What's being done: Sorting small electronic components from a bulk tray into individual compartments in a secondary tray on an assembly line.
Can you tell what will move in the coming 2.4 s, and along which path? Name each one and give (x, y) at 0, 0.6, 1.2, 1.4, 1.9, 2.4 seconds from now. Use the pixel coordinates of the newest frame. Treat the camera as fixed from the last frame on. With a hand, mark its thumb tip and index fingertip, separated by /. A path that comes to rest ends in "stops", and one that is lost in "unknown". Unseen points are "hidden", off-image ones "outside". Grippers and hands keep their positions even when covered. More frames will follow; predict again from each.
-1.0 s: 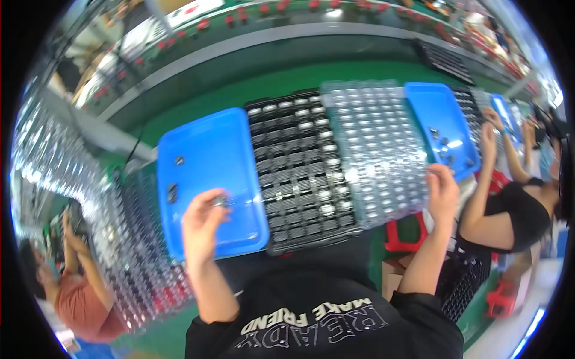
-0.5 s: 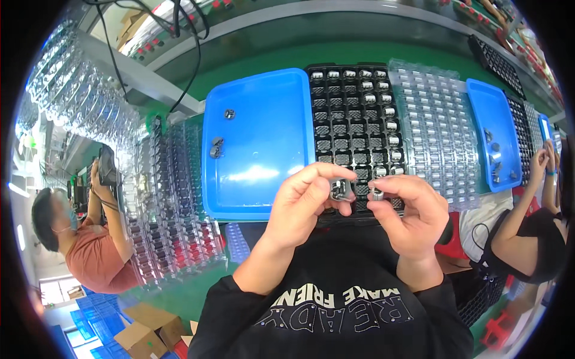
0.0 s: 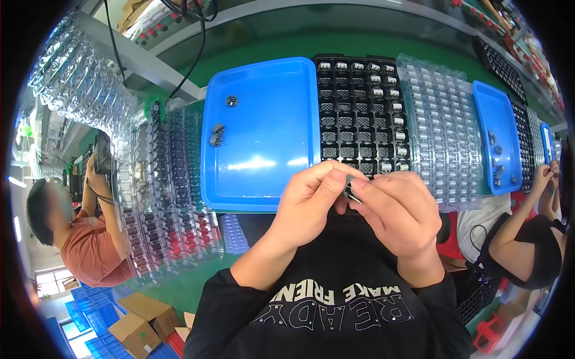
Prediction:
small dark component housing: (349, 190) (351, 185) (358, 103) (358, 78) stops
clear plastic compartment tray: (441, 133) (441, 133) (441, 133) (441, 133) (438, 138) (465, 136)
left hand: (339, 167)/(362, 181) (338, 176)/(351, 172) outside outside (346, 321)/(365, 296) (380, 231)/(392, 214)
right hand: (362, 204)/(362, 183) (356, 193)/(364, 187) (363, 81)/(359, 71) (431, 129)/(435, 107) (466, 201)/(480, 202) (487, 197)/(505, 199)

